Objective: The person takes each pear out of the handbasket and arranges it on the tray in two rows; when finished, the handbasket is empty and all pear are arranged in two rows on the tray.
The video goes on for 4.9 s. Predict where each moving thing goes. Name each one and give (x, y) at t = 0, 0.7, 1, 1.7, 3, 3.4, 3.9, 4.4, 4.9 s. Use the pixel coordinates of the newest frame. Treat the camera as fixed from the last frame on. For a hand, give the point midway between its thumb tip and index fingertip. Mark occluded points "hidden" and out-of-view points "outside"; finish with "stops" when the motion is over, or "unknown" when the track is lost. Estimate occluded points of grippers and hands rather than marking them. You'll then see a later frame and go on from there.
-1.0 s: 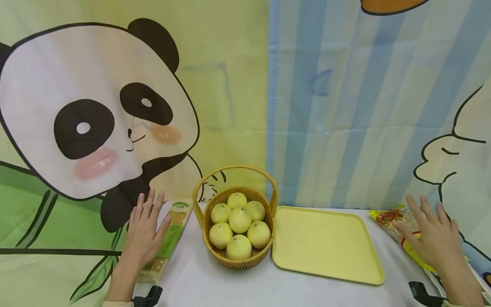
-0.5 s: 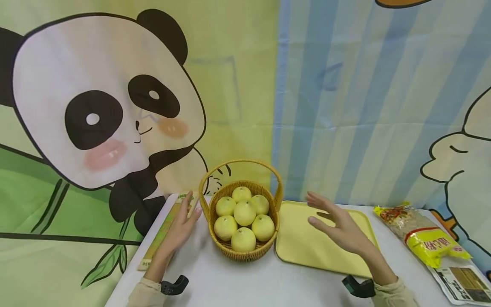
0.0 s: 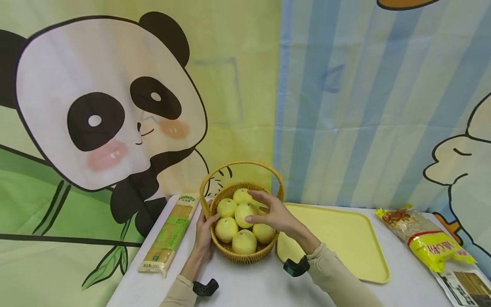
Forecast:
pale yellow pear: (245, 215) (245, 214) (245, 214) (246, 217) (282, 215) (301, 210) (304, 208) (301, 209) (295, 211)
right hand: (247, 206) (238, 213) (237, 214) (238, 217) (276, 211) (294, 205) (297, 202) (295, 203) (291, 206)

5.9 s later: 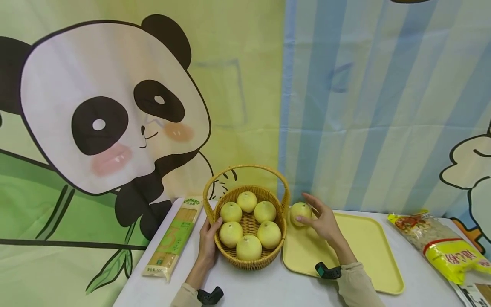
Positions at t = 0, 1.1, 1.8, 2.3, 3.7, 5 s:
pale yellow pear: (231, 234) (231, 234) (231, 234) (231, 234) (230, 234) (246, 221)
right hand: (299, 206) (262, 211) (227, 205) (222, 218) (224, 238) (238, 217)

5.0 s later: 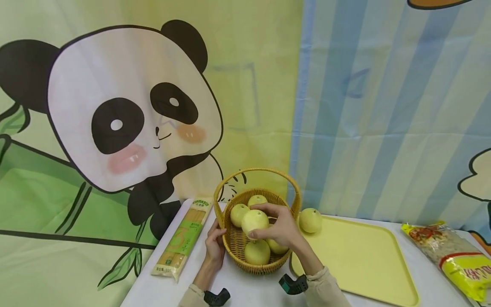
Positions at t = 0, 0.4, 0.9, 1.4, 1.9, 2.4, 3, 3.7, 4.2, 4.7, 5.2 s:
pale yellow pear: (255, 224) (266, 225) (281, 222) (315, 212) (335, 209) (340, 218) (335, 220) stops
right hand: (248, 220) (258, 221) (273, 217) (308, 206) (331, 204) (336, 211) (330, 213) (331, 213) (337, 211) (332, 200) (280, 219)

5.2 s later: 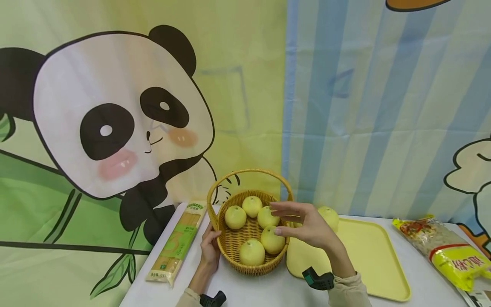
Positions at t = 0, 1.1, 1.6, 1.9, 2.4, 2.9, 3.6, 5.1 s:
pale yellow pear: (252, 253) (252, 253) (250, 253) (249, 248) (251, 231) (267, 224) (307, 227) (355, 219)
right hand: (273, 218) (244, 248) (241, 256) (241, 253) (242, 234) (257, 223) (301, 223) (350, 211)

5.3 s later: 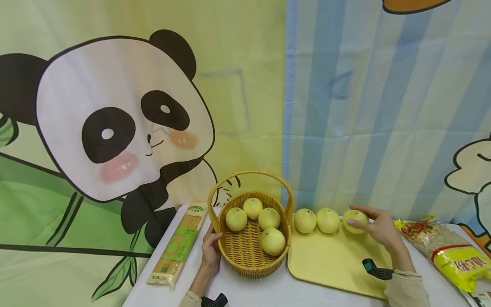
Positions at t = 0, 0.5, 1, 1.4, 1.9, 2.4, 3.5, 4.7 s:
right hand: (349, 214) (347, 214) (348, 213) (349, 212) (351, 202) (305, 213) (257, 233) (257, 247)

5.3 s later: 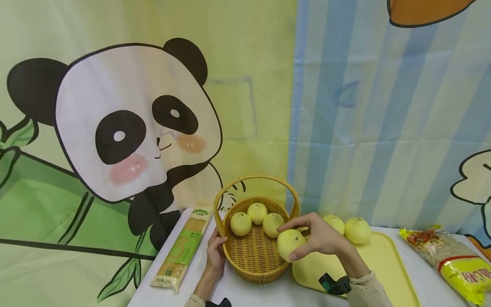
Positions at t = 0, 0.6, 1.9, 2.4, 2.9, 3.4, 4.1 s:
pale yellow pear: (292, 245) (320, 239) (389, 232) (386, 237) stops
right hand: (284, 243) (315, 235) (386, 222) (382, 227) (380, 223) (383, 218) (323, 220)

